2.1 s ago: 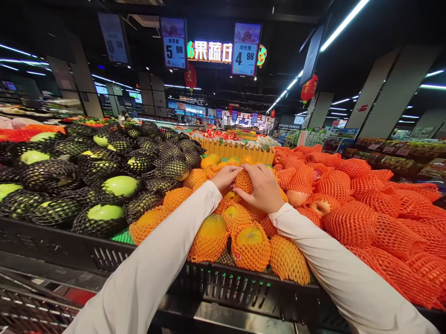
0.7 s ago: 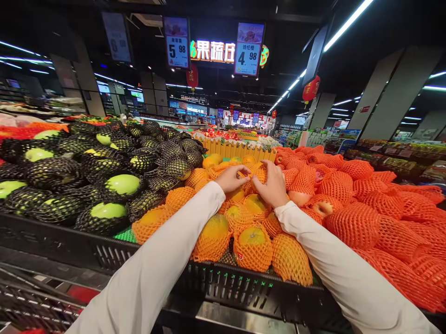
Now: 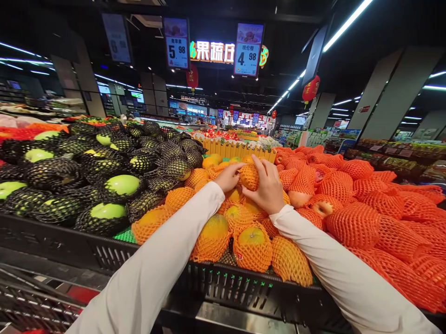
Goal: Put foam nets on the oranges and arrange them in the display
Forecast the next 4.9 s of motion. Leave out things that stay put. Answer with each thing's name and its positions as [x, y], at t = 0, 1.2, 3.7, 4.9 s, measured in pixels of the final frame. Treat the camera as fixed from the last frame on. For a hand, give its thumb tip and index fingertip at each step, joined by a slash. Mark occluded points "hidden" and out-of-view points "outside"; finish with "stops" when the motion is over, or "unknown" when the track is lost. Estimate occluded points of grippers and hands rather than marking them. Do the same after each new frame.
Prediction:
orange foam net: hidden hidden [213, 135] [237, 149]
left hand: [240, 176]/[252, 169] [223, 180]/[216, 172] [224, 158]/[209, 143] [226, 158]/[226, 148]
right hand: [245, 184]/[251, 155] [249, 173]/[260, 162] unknown

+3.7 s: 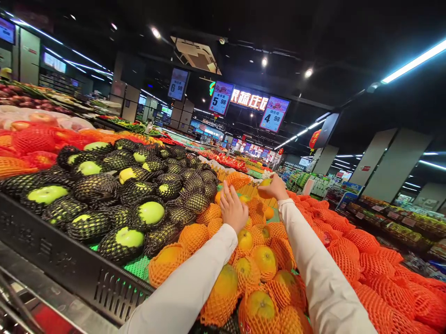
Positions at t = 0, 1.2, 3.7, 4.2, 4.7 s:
orange foam net: [237, 182] [256, 200] [269, 220] [258, 218] [255, 220]
left hand: [242, 204]/[232, 187] [244, 204]/[246, 196] [270, 217]/[257, 218] [253, 207]/[245, 213] [251, 210]/[242, 215]

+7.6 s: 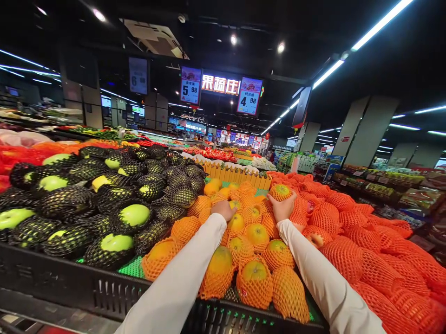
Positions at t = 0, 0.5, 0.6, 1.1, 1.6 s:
orange: [280, 194] [267, 194] [269, 194] [264, 193] [264, 193]
orange foam net: [280, 197] [267, 195] [269, 195] [264, 194] [264, 194]
right hand: [269, 196]/[289, 190] [268, 200]/[272, 196] [267, 200]/[268, 199] [263, 202]/[263, 204] [260, 204]/[262, 205]

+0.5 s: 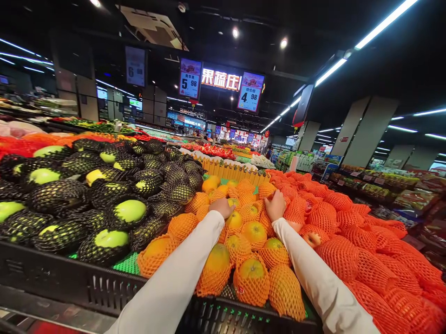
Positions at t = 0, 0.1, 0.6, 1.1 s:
right hand: [267, 198]/[271, 195] [266, 198]/[267, 197] [262, 200]/[262, 202] [259, 202]/[261, 203]

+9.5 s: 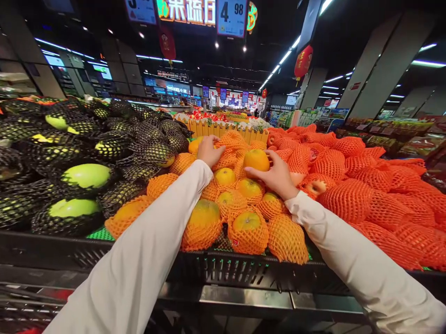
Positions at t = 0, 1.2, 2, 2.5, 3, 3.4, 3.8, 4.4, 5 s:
orange: [256, 162] hidden hidden hidden hidden [262, 173] [262, 173] [264, 169] [260, 169]
orange foam net: [231, 146] [246, 153] [283, 163] [259, 163] [251, 153] [262, 160] [263, 164] [262, 167] [258, 171]
left hand: [224, 148]/[221, 143] [256, 150]/[249, 139] [261, 159]/[253, 156] [257, 152]/[254, 152] [253, 157]/[248, 156] [254, 158]/[244, 158] [261, 166]/[249, 167] [250, 169]/[243, 168] [242, 176]/[241, 173]
right hand: [245, 170]/[258, 156] [271, 157]/[261, 144] unknown

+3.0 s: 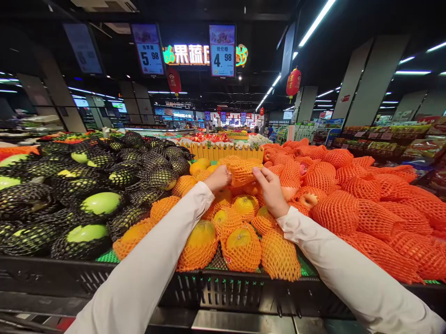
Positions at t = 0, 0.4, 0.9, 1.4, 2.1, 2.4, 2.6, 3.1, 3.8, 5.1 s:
orange: hidden [254, 190] [254, 190] [254, 186] [252, 186] [248, 183] [246, 181] [246, 181] [255, 179] hidden
orange foam net: [242, 173] [253, 177] [255, 181] [254, 184] [252, 187] [248, 184] [246, 182] [246, 182] [254, 182] hidden
left hand: [244, 176]/[240, 175] [246, 177]/[236, 177] [251, 184]/[241, 185] [242, 187]/[236, 186] [236, 194]/[234, 191] unknown
right hand: [255, 169]/[255, 178] [261, 166]/[263, 171] [263, 167]/[268, 172] [261, 166]/[265, 171] [260, 173]/[262, 181] [258, 169]/[258, 179] [248, 173]/[253, 173] [236, 195]/[253, 160] [245, 183]/[258, 168] [234, 154]/[238, 149]

